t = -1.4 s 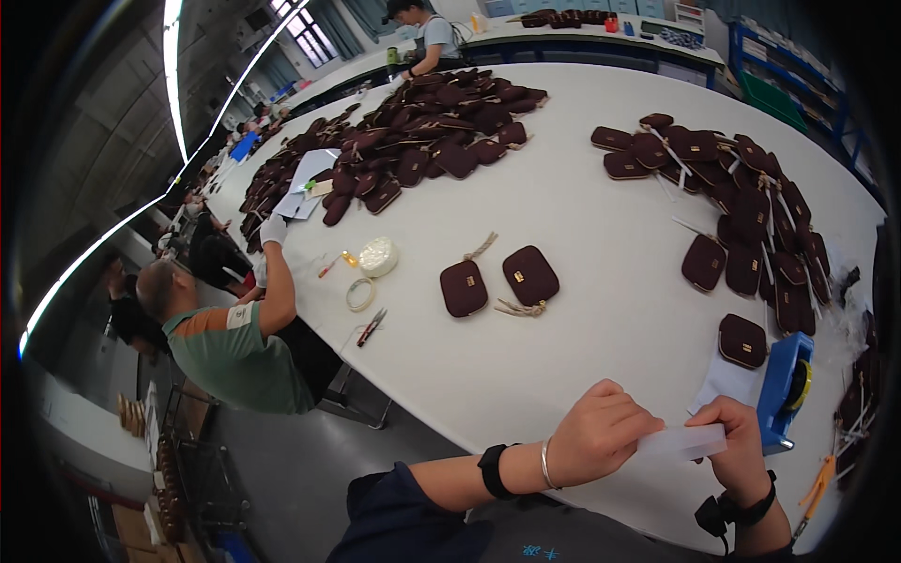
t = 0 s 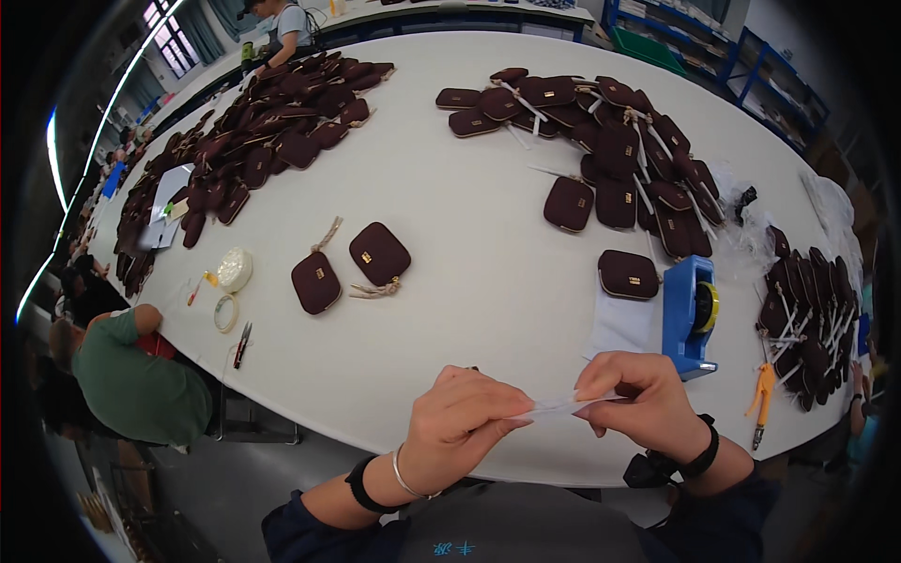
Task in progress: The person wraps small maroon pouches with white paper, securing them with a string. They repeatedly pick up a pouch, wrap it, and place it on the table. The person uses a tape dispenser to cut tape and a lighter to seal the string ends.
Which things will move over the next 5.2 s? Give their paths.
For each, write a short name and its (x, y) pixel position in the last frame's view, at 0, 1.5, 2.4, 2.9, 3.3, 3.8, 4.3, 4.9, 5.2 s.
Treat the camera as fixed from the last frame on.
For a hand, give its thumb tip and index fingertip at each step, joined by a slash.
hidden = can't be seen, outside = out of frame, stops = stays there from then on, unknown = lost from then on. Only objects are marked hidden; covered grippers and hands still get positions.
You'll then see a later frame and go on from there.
maroon zip pouch: hidden (493, 400) (507, 400) (491, 411) (512, 410) (480, 406) (494, 398) (510, 389) (517, 384)
white wrapping paper: (560, 410) (543, 416) (547, 406) (555, 404) (574, 401) (589, 413) (574, 417) (580, 418) (556, 350)
piece of clear tape: hidden hidden (702, 364) (702, 381) (647, 409) (583, 414) hidden hidden hidden
left hand: (510, 419)/(523, 408) (525, 426)/(528, 405) (523, 414)/(514, 425) (530, 410)/(523, 417) (554, 408)/(546, 413) (574, 417)/(565, 419) (569, 419)/(565, 416) (566, 419)/(567, 415) (533, 353)/(539, 330)
right hand: (581, 413)/(578, 407) (574, 424)/(572, 415) (708, 366)/(704, 368) (704, 383)/(702, 387) (656, 409)/(646, 412) (592, 410)/(584, 406) (588, 430)/(594, 410) (580, 427)/(579, 424) (588, 346)/(583, 365)

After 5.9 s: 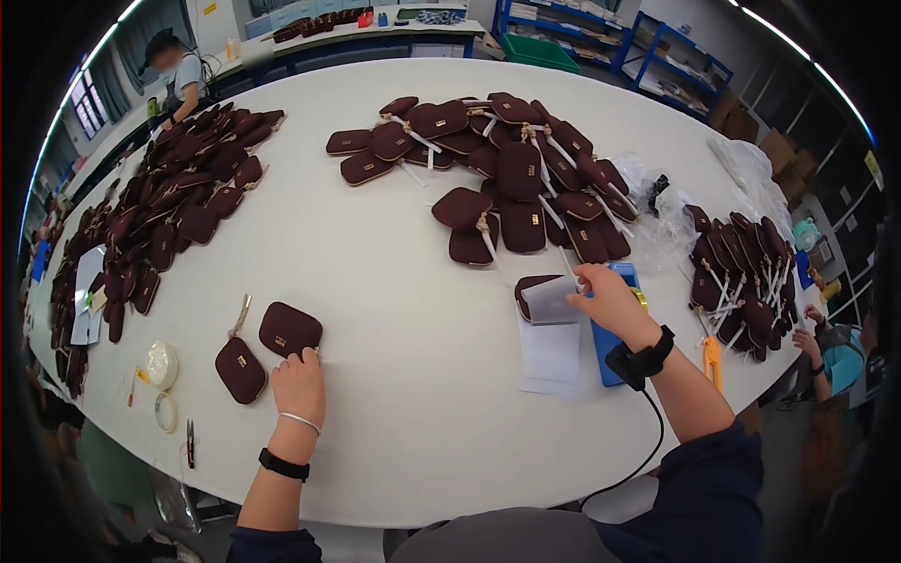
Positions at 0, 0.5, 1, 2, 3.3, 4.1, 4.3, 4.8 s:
maroon zip pouch: (290, 329) (284, 328) (309, 369) (441, 464) (442, 483) (459, 484) (454, 480) (450, 482)
white wrapping paper: (552, 298) (548, 299) (546, 371) (504, 429) (512, 460) (510, 476) (498, 464) (499, 474)
left hand: (314, 368)/(307, 364) (340, 357)/(339, 353) (374, 373)/(373, 366) (438, 449)/(441, 431) (467, 465)/(476, 452) (449, 482)/(459, 472) (448, 472)/(460, 471) (461, 472)/(459, 461)
right hand: (569, 299)/(576, 273) (566, 311)/(571, 306) (570, 370)/(569, 372) (512, 400)/(499, 394) (515, 454)/(512, 445) (520, 459)/(514, 448) (525, 450)/(525, 445) (509, 470)/(505, 460)

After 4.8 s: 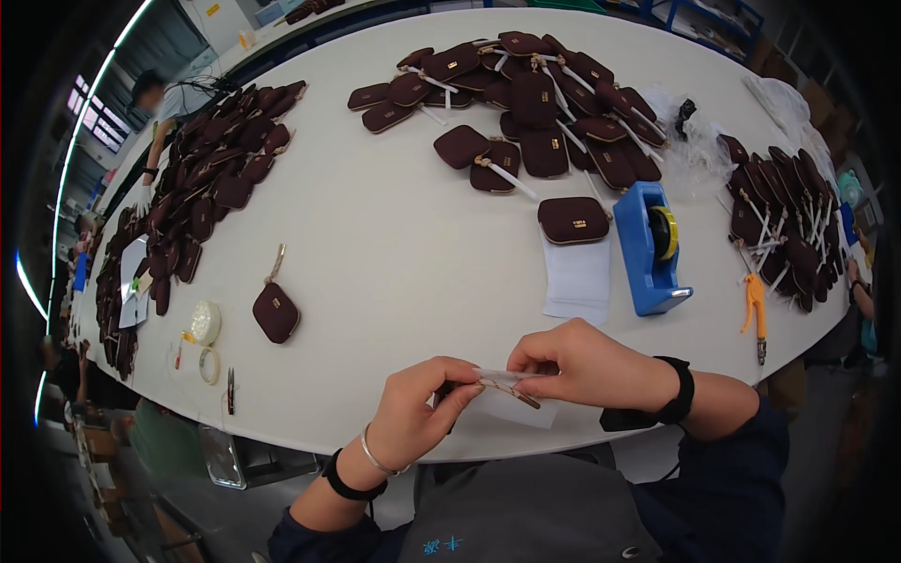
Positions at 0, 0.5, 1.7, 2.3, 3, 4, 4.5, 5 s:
white wrapping paper: (512, 396) (514, 404) (510, 393) (514, 374) (516, 377) (523, 382) (520, 359) (509, 342)
left hand: (472, 392)/(470, 380) (477, 392)/(475, 377) (474, 376)/(482, 371) (475, 370)/(479, 353) (480, 373)/(479, 358) (482, 388)/(484, 363) (474, 376)/(475, 362) (471, 368)/(472, 363)
right hand: (520, 390)/(518, 380) (519, 390)/(517, 386) (541, 365)/(526, 357) (521, 358)/(518, 359) (522, 358)/(521, 367) (548, 372)/(529, 363) (530, 354)/(538, 346) (527, 358)/(512, 321)

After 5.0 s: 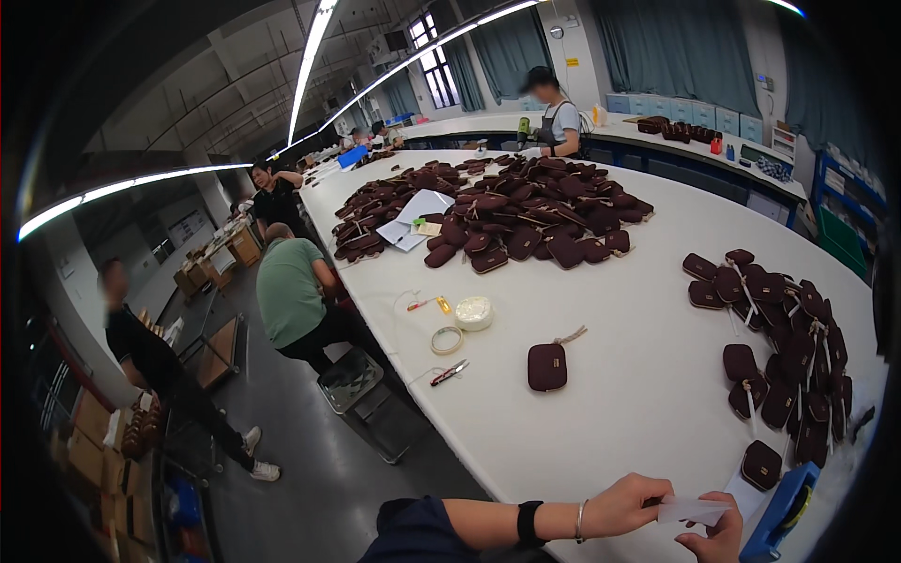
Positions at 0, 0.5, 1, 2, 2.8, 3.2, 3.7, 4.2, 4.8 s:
maroon zip pouch: hidden hidden hidden (651, 496) (648, 521) (653, 496) (641, 513) (632, 522) (647, 529)
white wrapping paper: (691, 511) (697, 526) (691, 521) (670, 524) (680, 523) (683, 523) (675, 528) (675, 536) (669, 528)
left hand: (661, 510)/(664, 508) (665, 519)/(670, 513) (659, 516)/(669, 511) (646, 517)/(660, 510) (649, 521)/(662, 514) (652, 524)/(659, 519) (654, 528)/(659, 523) (650, 532)/(647, 533) (649, 522)/(643, 527)
right hand: (688, 528)/(701, 500) (693, 523)/(693, 525) (693, 522)/(700, 522) (685, 531)/(683, 524) (688, 526)/(691, 517) (692, 529)/(686, 530) (687, 534)/(692, 531) (726, 539)/(727, 535) (776, 553)/(771, 556)

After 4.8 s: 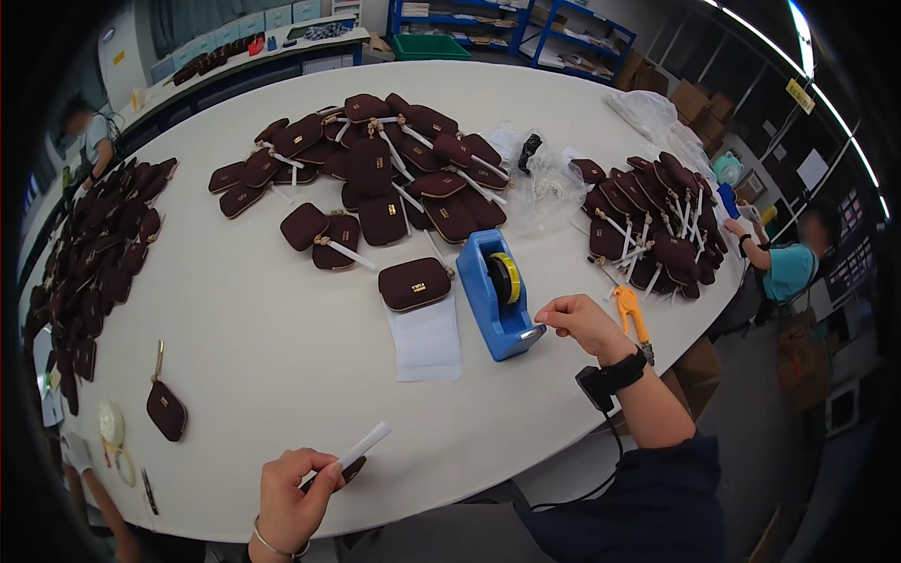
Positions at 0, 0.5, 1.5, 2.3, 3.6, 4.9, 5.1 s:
maroon zip pouch: (342, 472) (334, 480) (356, 469) hidden hidden (306, 200) (306, 200)
maroon zip pouch: (166, 411) (166, 411) (166, 411) (166, 411) (166, 411) (196, 444) (199, 456)
white wrapping paper: (362, 446) (365, 450) (401, 438) (416, 441) (427, 443) (355, 236) (355, 236)
piece of clear tape: (534, 322) (530, 320) (465, 409) (399, 440) hidden hidden hidden
left hand: (334, 467)/(338, 473) (337, 472)/(340, 479) (367, 463)/(369, 466) (384, 465)/(382, 464) (379, 468)/(376, 464) (184, 400)/(177, 398) (187, 406)/(185, 408)
right hand: (538, 319)/(536, 323) (535, 316)/(536, 321) (476, 401)/(472, 406) (411, 443)/(410, 432) (422, 487)/(395, 441) (439, 335)/(445, 314) (434, 331)/(443, 324)

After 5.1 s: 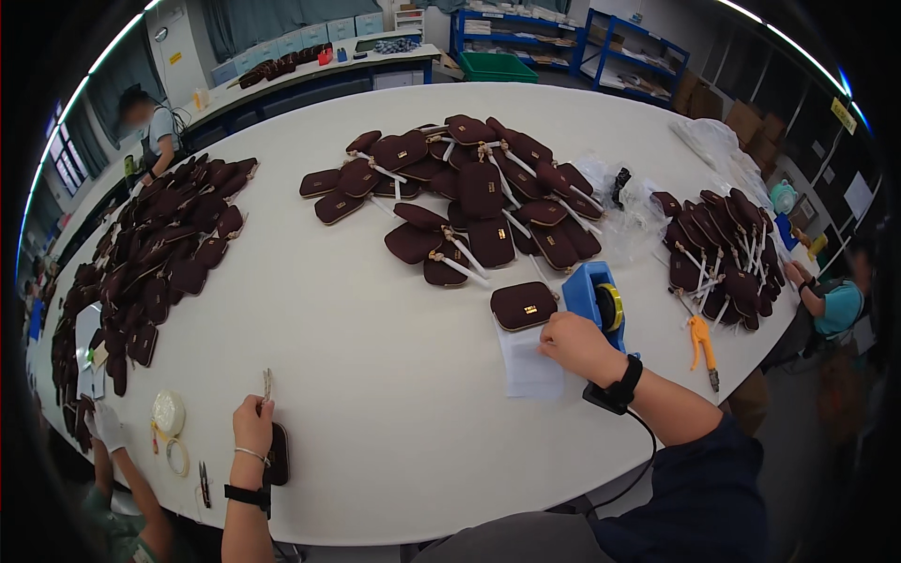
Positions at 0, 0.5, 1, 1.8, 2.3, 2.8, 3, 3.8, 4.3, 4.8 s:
maroon zip pouch: (276, 453) (369, 482) (416, 495) (448, 488) (458, 492) (460, 496) (462, 496) stops
white wrapping paper: (532, 362) (532, 362) (535, 364) (449, 438) (482, 437) (536, 412) (530, 424) (524, 449) (519, 451) (504, 452)
left hand: (269, 402)/(265, 404) (339, 433)/(340, 436) (389, 451)/(400, 448) (432, 433)/(444, 439) (459, 454)/(463, 446) (452, 456)/(459, 444) (458, 457)/(464, 446) (478, 477)/(454, 424) (485, 484)/(489, 447) (477, 467)/(458, 426)
right hand: (544, 351)/(551, 345) (549, 368)/(552, 362) (559, 363)/(555, 358) (489, 453)/(485, 448) (492, 417)/(485, 413) (536, 395)/(529, 393) (530, 401)/(518, 399) (519, 438)/(501, 429) (515, 435)/(507, 438) (516, 447)/(507, 442)

